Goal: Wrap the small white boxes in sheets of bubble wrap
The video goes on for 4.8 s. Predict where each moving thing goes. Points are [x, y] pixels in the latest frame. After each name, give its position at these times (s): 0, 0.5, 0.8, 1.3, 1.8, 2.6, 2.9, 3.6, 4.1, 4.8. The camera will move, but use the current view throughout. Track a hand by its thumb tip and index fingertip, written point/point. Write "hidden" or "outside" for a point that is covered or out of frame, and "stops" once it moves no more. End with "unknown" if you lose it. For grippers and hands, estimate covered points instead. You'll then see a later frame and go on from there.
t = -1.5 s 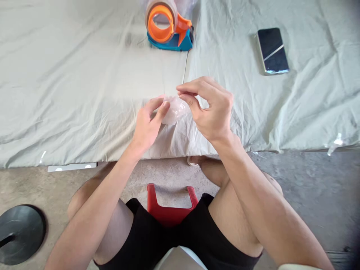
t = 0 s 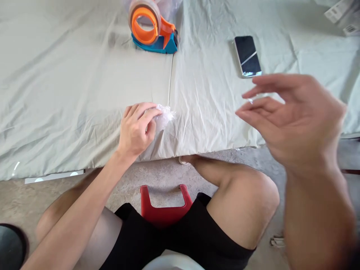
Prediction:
clear bubble wrap sheet: [163, 116] [162, 117] [162, 118] [161, 118] [158, 118] [156, 125] [154, 123] [157, 116] stops
small piece of clear tape: [251, 100] [236, 151] [235, 147] hidden hidden [213, 138] stops
left hand: [146, 117]/[161, 115] [146, 118]/[161, 116] [150, 117]/[161, 117] [150, 117]/[162, 118] [151, 114]/[158, 101] [154, 128]/[152, 114] [141, 123]/[146, 100] unknown
right hand: [228, 116]/[247, 84] [218, 149]/[216, 137] [218, 146]/[212, 133] [203, 129]/[212, 104] [167, 85]/[160, 80] [153, 131]/[152, 114] [156, 123]/[144, 109] [163, 109]/[155, 94] [158, 108]/[150, 93] [157, 103]/[148, 88]

